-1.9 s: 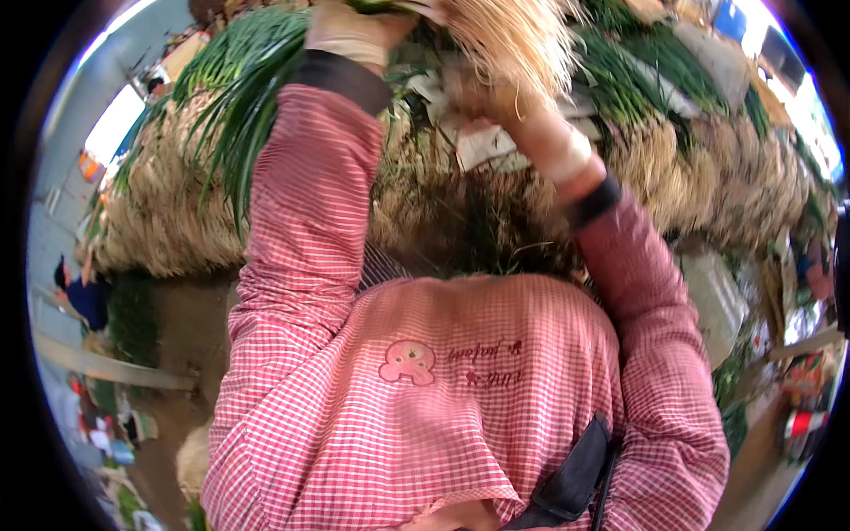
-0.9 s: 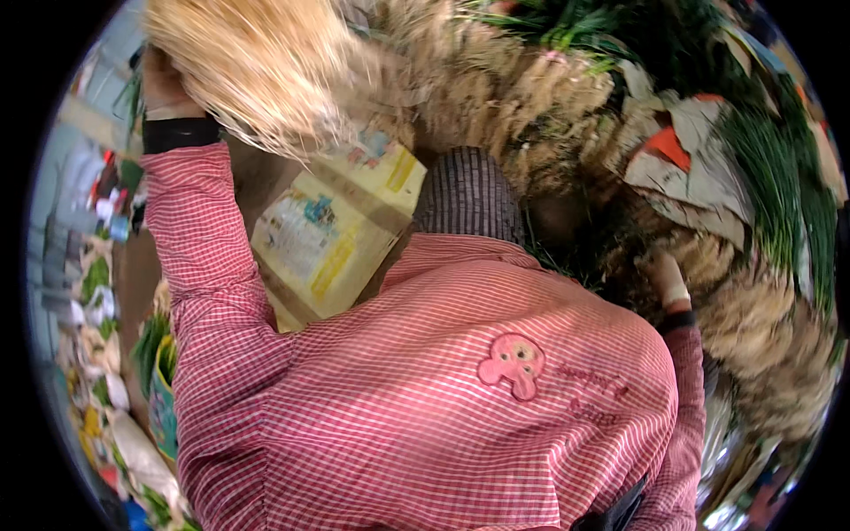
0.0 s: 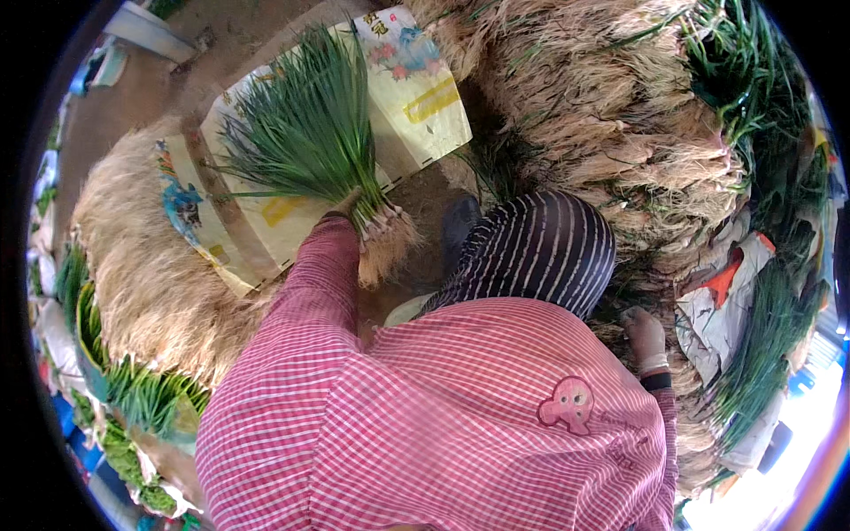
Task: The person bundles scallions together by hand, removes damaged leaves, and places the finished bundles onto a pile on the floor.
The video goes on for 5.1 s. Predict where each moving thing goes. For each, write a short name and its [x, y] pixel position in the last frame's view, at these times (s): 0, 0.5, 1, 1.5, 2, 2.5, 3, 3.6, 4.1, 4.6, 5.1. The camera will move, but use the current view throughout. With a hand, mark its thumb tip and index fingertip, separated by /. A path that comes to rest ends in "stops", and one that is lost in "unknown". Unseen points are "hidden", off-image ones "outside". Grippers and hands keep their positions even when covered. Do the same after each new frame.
large scallion bundle: [325, 146] [326, 122] [487, 160] stops
small scallion bunch: hidden hidden hidden hidden hidden [735, 336] [707, 298] [696, 286] [693, 267] [723, 240] [690, 282]
left hand: [362, 192]/[358, 188] [352, 146]/[350, 146] [712, 194]/[713, 189] [679, 282]/[677, 282] [682, 280]/[679, 278] [692, 301]/[687, 301] [684, 316]/[675, 319] [678, 294]/[669, 308] [686, 268]/[690, 276] [718, 256]/[718, 258] [672, 302]/[667, 301]
right hand: [624, 321]/[632, 318] [687, 368]/[700, 365] [707, 385]/[716, 385] [683, 356]/[689, 347] [690, 405]/[695, 403] [739, 350]/[731, 350] [695, 301]/[683, 296] [681, 295]/[674, 291] [650, 315]/[652, 292] [676, 344]/[679, 339] [674, 320]/[672, 320]

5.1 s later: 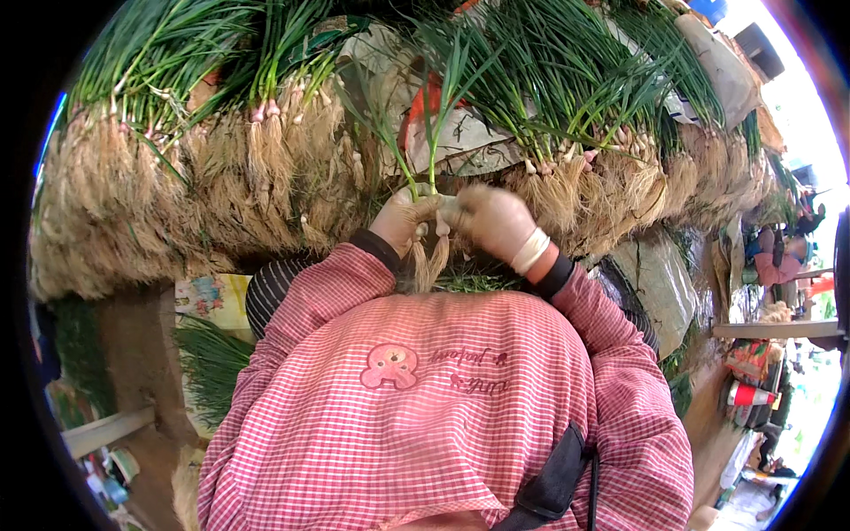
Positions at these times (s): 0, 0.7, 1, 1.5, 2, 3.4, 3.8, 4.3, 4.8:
small scallion bunch: [422, 166] [448, 173] [416, 164] [356, 157] [402, 166] [402, 166] [394, 163] [373, 158] [412, 167]
left hand: [437, 196]/[441, 197] [448, 206]/[467, 222] [419, 190]/[430, 216] [397, 171]/[417, 160] [425, 193]/[423, 192] [412, 191]/[432, 184] [405, 182]/[418, 187] [386, 176]/[408, 166] [444, 211]/[445, 208]
right hand: [447, 209]/[464, 199] [448, 200]/[427, 187] [458, 238]/[454, 233] [535, 137]/[544, 135] [440, 215]/[441, 216] [445, 191]/[435, 180] [502, 183]/[485, 189] [518, 163]/[524, 166] [444, 175]/[438, 176]

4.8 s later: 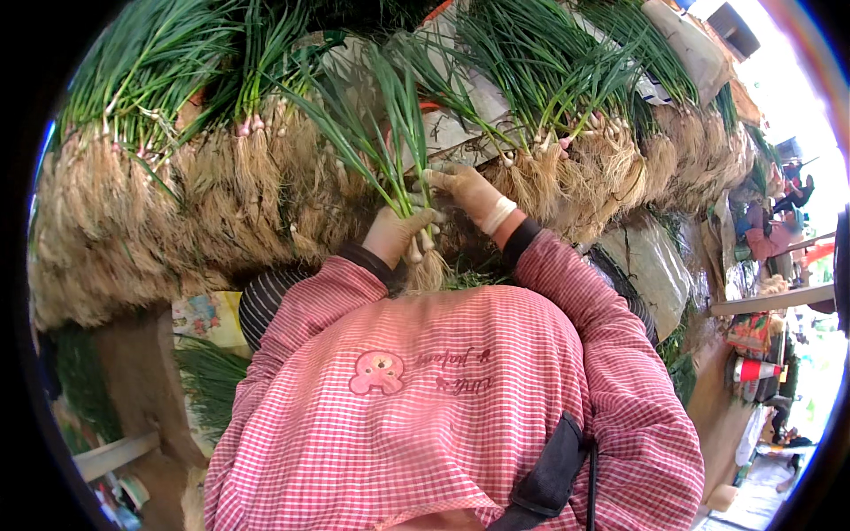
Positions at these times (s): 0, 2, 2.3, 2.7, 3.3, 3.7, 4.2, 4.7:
small scallion bunch: [396, 170] [378, 160] [386, 167] [380, 168] [380, 170] [354, 156] [376, 166] [387, 173]
left hand: [430, 210]/[431, 206] [415, 197]/[426, 201] [421, 200]/[429, 208] [419, 199]/[426, 205] [409, 195]/[420, 204] [387, 183]/[399, 179] [417, 198]/[426, 205] [422, 211]/[431, 199]
right hand: [427, 175]/[422, 177] [457, 224]/[455, 225] [423, 148]/[431, 146] [496, 240]/[500, 240] [435, 159]/[440, 162] [522, 164]/[531, 158] [428, 184]/[437, 177] [432, 164]/[423, 174]

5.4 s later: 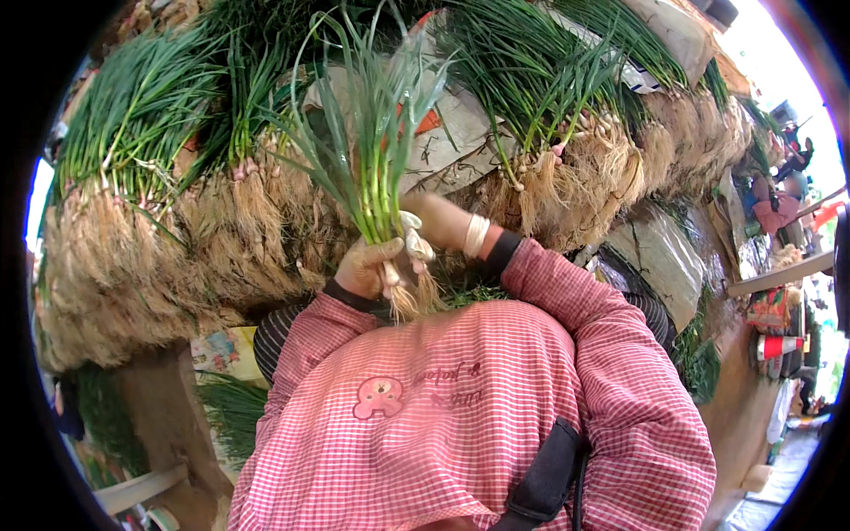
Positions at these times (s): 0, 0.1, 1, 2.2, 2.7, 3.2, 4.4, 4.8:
small scallion bunch: [376, 192] [367, 193] [395, 196] [381, 194] [366, 190] [369, 190] [370, 192] [363, 191]
left hand: [401, 240]/[416, 221] [396, 235]/[411, 215] [424, 234]/[435, 232] [417, 227]/[432, 233] [400, 219]/[416, 226] [401, 223]/[414, 201] [380, 214]/[415, 193] [414, 227]/[418, 211]
right hand: [402, 225]/[394, 214] [435, 244]/[429, 237] [426, 199]/[437, 188] [448, 214]/[457, 213] [478, 188]/[471, 201] [512, 157]/[521, 159] [501, 191]/[512, 180] [481, 154]/[485, 152]

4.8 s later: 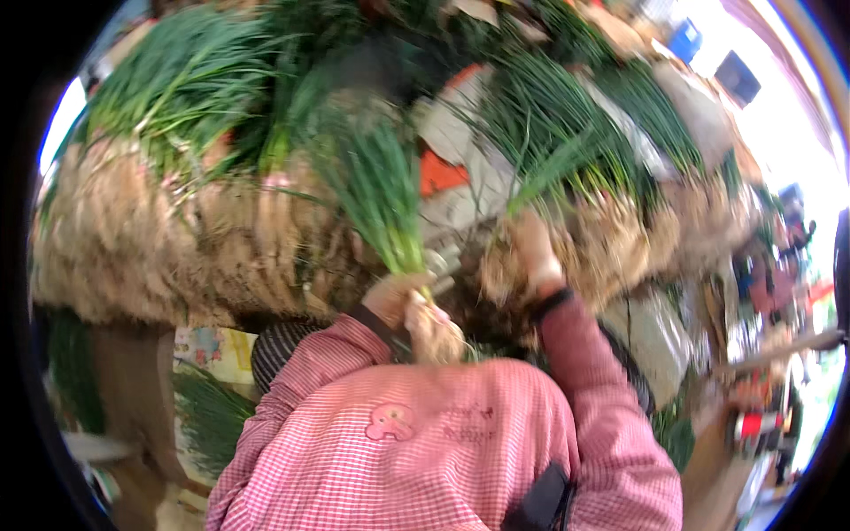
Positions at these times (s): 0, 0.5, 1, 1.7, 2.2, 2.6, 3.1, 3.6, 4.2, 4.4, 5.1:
small scallion bunch: [390, 232] [403, 221] [398, 248] [391, 229] [390, 233] [408, 242] [405, 244] [371, 221] [389, 235] [397, 238] [389, 235]
left hand: [432, 277]/[438, 263] [455, 282]/[461, 284] [427, 280]/[445, 278] [413, 259]/[430, 253] [414, 265]/[431, 244] [432, 277]/[444, 284] [427, 288]/[437, 298] [400, 259]/[413, 256] [427, 276]/[434, 281] [431, 278]/[434, 281] [416, 263]/[431, 261]
right hand: [504, 220]/[508, 218] [481, 237]/[467, 237] [501, 271]/[491, 272] [558, 236]/[572, 230] [519, 246]/[529, 243] [462, 258]/[455, 268] [477, 274]/[483, 284] [514, 221]/[520, 216] [461, 266]/[468, 261] [449, 248]/[448, 250] [448, 303]/[442, 311]

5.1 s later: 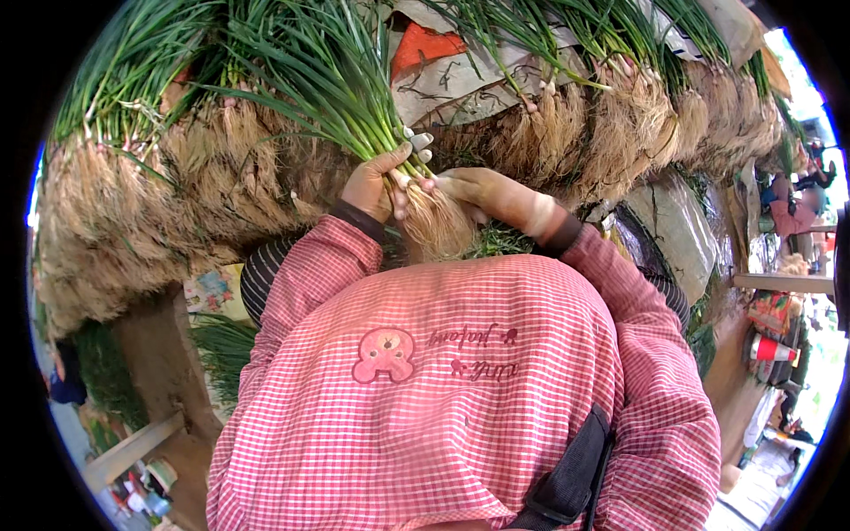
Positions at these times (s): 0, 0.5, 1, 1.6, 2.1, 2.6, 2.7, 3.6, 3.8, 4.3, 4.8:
small scallion bunch: [367, 119] [380, 126] [373, 118] [374, 124] [390, 124] [390, 132] [393, 127] [407, 131] [392, 128] [360, 121] [385, 122]
left hand: [404, 145]/[422, 141] [426, 162]/[442, 169] [403, 146]/[421, 129] [415, 153]/[430, 159] [429, 168]/[445, 177] [421, 169]/[436, 172] [424, 164]/[437, 181] [444, 176]/[450, 178] [431, 167]/[439, 176] [401, 141]/[419, 133] [429, 154]/[442, 163]
right hand: [447, 184]/[443, 195] [441, 79]/[434, 62] [523, 148]/[521, 149] [452, 160]/[475, 148] [427, 147]/[436, 145] [481, 180]/[476, 158] [435, 189]/[443, 177] [452, 112]/[458, 119] [436, 119]/[445, 120] [552, 124]/[549, 116] [459, 160]/[462, 153]

